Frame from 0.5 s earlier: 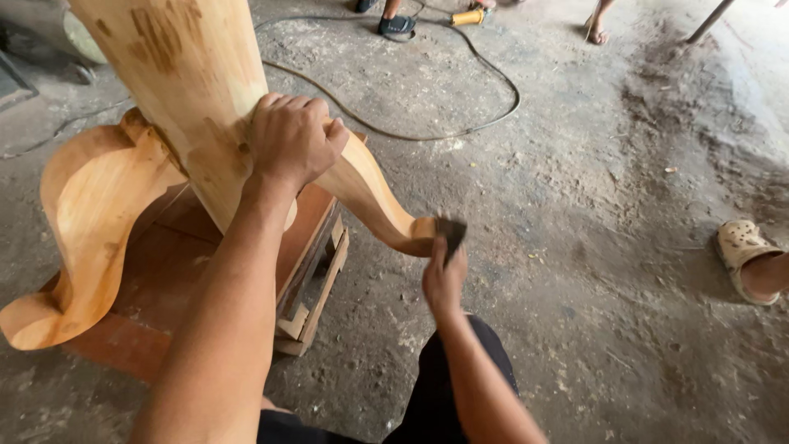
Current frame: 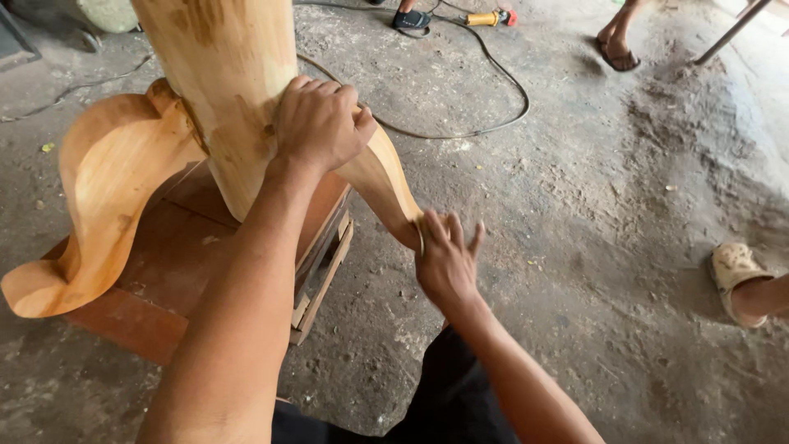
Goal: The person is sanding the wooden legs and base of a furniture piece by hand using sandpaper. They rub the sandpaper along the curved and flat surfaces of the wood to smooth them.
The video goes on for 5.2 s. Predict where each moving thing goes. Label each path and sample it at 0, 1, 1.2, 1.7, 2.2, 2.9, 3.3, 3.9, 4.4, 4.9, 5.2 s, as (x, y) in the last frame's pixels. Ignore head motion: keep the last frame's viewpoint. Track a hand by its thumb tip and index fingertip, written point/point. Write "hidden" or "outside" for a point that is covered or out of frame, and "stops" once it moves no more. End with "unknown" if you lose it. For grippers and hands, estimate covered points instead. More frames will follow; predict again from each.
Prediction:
folded piece of sandpaper: (422, 236) (418, 274) (408, 304) (330, 228) (410, 226) (413, 230) (386, 213) (390, 198) (403, 214) (315, 125) (392, 176)
left hand: (366, 109)/(349, 117) (396, 186)/(379, 157) (404, 290)/(416, 283) (334, 237)/(325, 204) (433, 230)/(403, 218) (434, 232)/(402, 225) (406, 210)/(370, 202) (411, 200)/(374, 187) (409, 196)/(376, 182) (357, 140)/(319, 121) (410, 177)/(377, 159)
right hand: (419, 237)/(421, 221) (434, 248)/(432, 244) (411, 270)/(421, 271) (450, 196)/(443, 196) (424, 216)/(407, 218) (410, 207)/(395, 206) (413, 213)/(397, 214) stops

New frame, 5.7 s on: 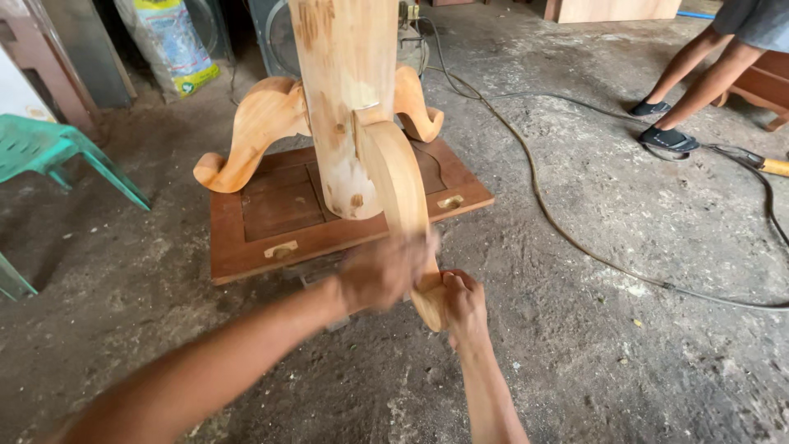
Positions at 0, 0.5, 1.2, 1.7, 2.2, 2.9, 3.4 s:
folded piece of sandpaper: (396, 183) (391, 147) (413, 175) (388, 92) (354, 181) (492, 289) (408, 314)
left hand: (418, 264)/(430, 244) (395, 190)/(405, 164) (400, 186)/(407, 171) (384, 111)/(382, 103) (358, 189)/(360, 187) (428, 212)/(418, 201) (338, 238)/(341, 260)
right hand: (450, 273)/(434, 271) (444, 280)/(435, 283) (441, 277)/(436, 283) (441, 281)/(437, 283) (438, 281)/(430, 285) (499, 296)/(490, 278) (409, 320)/(412, 310)

